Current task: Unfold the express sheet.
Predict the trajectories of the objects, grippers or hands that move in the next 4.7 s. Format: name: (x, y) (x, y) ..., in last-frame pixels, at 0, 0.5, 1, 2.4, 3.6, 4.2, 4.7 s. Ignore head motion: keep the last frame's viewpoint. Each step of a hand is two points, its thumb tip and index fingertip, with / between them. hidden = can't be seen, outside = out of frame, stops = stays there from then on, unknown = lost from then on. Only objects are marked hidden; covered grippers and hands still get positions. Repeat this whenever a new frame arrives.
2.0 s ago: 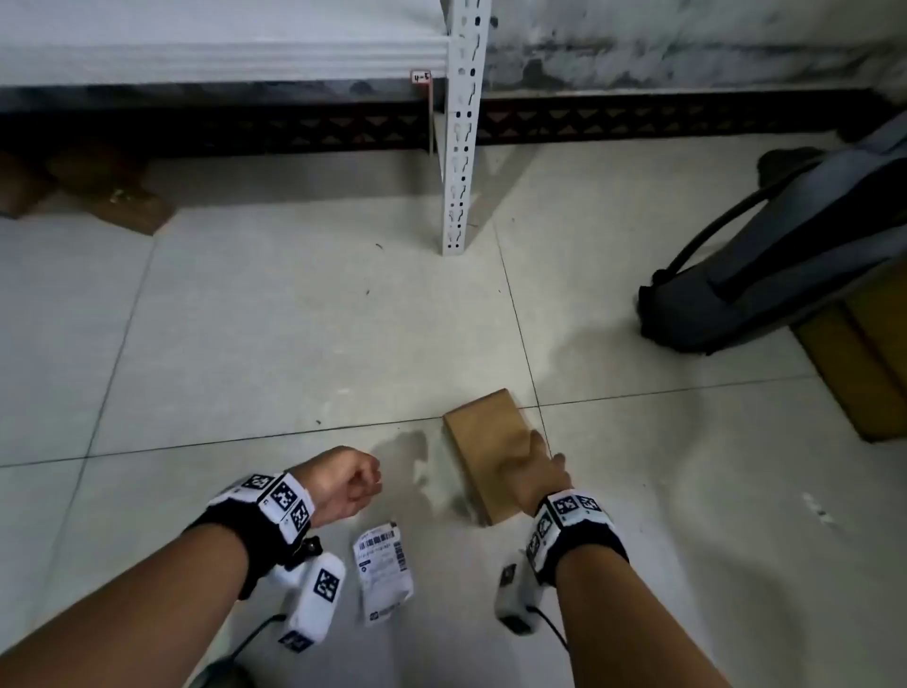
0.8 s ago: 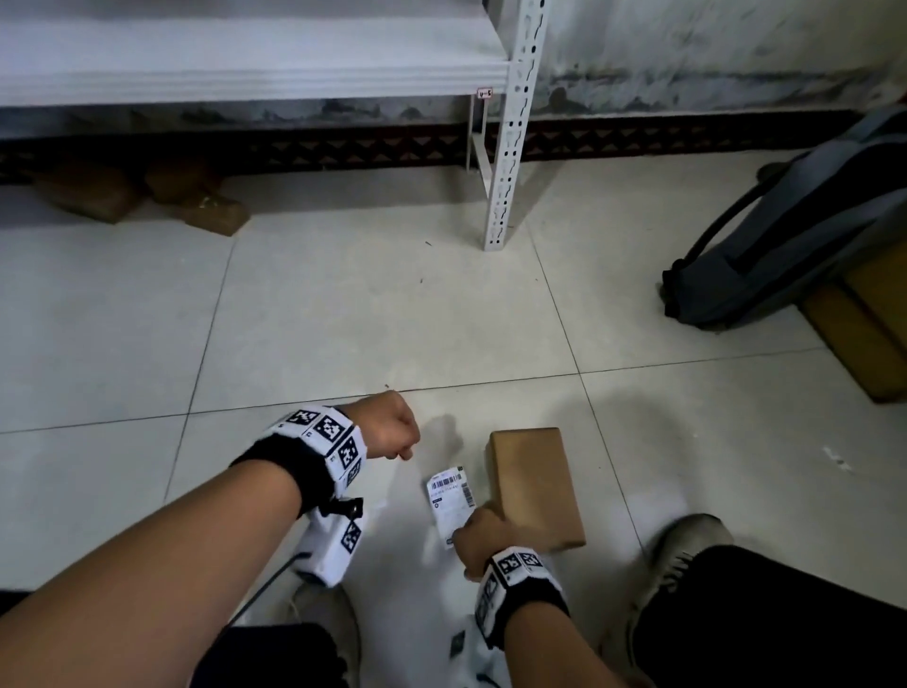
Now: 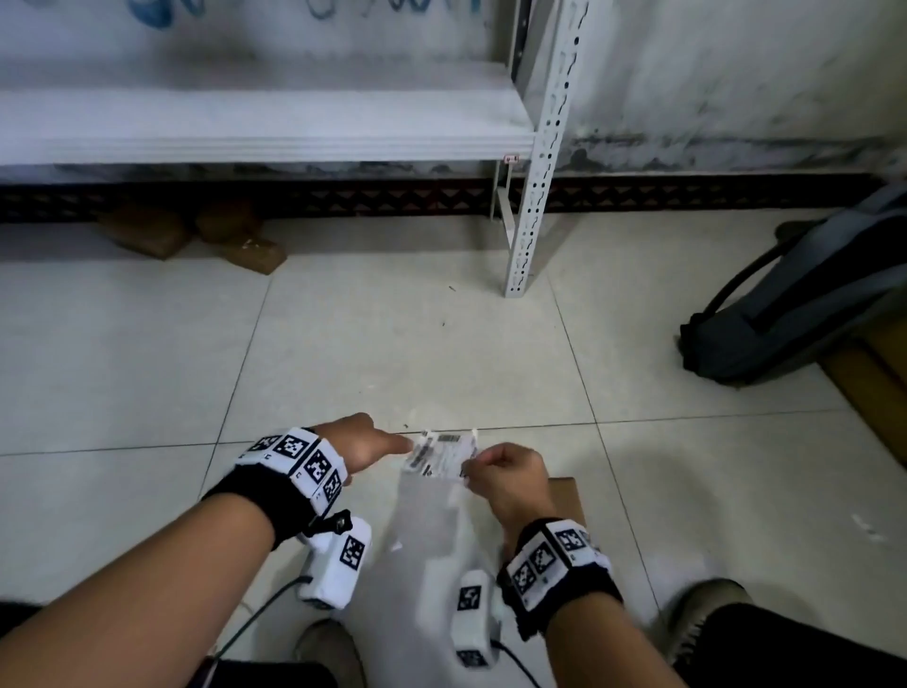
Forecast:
white express label with barcodes: (442, 455) (488, 434) (510, 484) (549, 457) (554, 458) (563, 444) (571, 434)
left hand: (416, 440)/(376, 447) (439, 428)/(441, 434) (471, 461)/(474, 469) (519, 442)/(529, 460) (559, 458)/(566, 460) (546, 432)/(558, 434) (535, 422)/(553, 423)
right hand: (465, 474)/(473, 474) (517, 480)/(539, 478) (577, 511)/(569, 503) (561, 492)/(559, 498) (559, 467)/(555, 461) (583, 449)/(567, 453) (609, 436)/(588, 428)

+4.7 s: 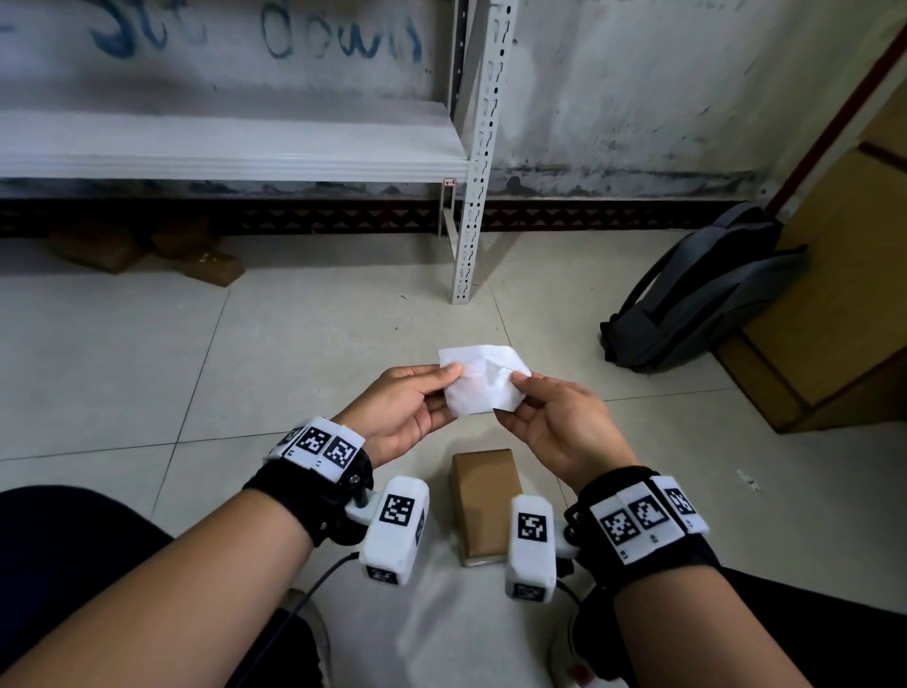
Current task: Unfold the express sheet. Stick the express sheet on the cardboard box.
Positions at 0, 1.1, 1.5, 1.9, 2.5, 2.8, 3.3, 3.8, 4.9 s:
white express label with barcodes: (486, 379) (507, 410) (520, 408) (522, 410) (533, 431) (533, 448) (517, 462) (529, 462) (508, 483)
white label backing paper: hidden (453, 414) (445, 413) (438, 415) (443, 436) (399, 519) (412, 578) hidden hidden
left hand: (459, 369)/(473, 371) (437, 405)/(452, 411) (424, 407)/(437, 410) (413, 409)/(423, 417) (409, 431)/(413, 443) (388, 506)/(379, 514) (404, 563)/(409, 548) (523, 495)/(522, 458) (485, 466)/(482, 468)
right hand: (513, 378)/(498, 374) (537, 411)/(531, 413) (548, 414)/(542, 412) (551, 417)/(546, 414) (566, 440)/(569, 435) (565, 455)/(555, 460) (551, 461)/(555, 471) (555, 453)/(566, 455) (528, 495)/(524, 479)

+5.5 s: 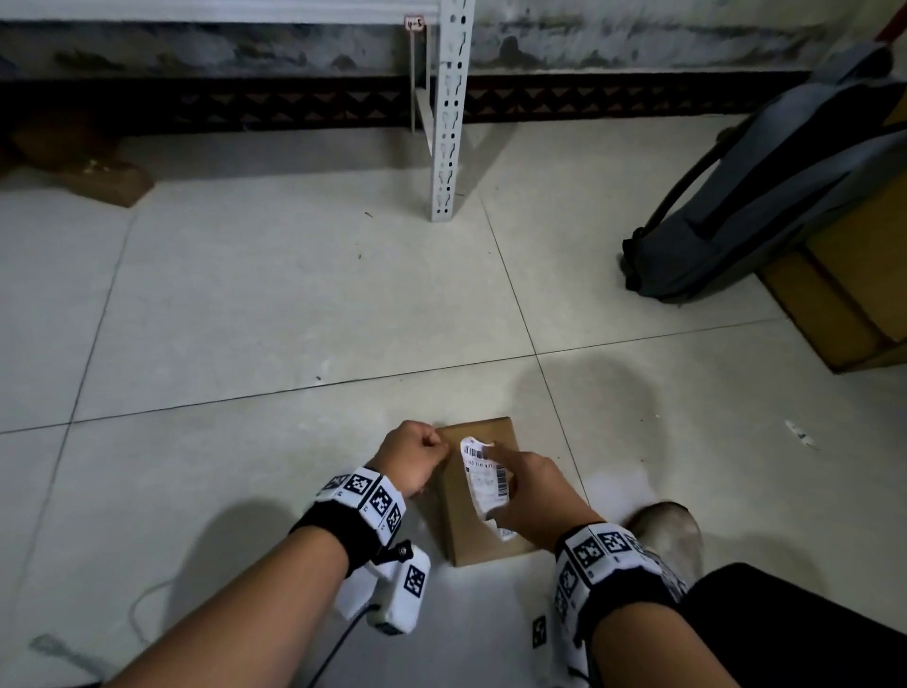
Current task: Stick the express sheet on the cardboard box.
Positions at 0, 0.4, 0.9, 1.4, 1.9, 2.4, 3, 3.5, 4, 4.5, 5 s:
left hand: (448, 442)/(445, 457) (465, 451)/(463, 457) (465, 457)/(465, 458) (465, 460)/(455, 443) (465, 446)/(465, 448) (462, 450)/(462, 450) (457, 447)/(457, 451) (456, 448)/(455, 453) (458, 452)/(458, 456) (471, 475)/(457, 452) (472, 553)/(467, 440)
right hand: (496, 517)/(478, 448) (489, 511)/(478, 447) (498, 481)/(505, 439) (486, 492)/(492, 450) (496, 489)/(496, 457) (492, 492)/(488, 451) (489, 488)/(486, 445) (494, 471)/(489, 448) (508, 530)/(508, 527) (513, 537)/(527, 503) (504, 536)/(509, 429)

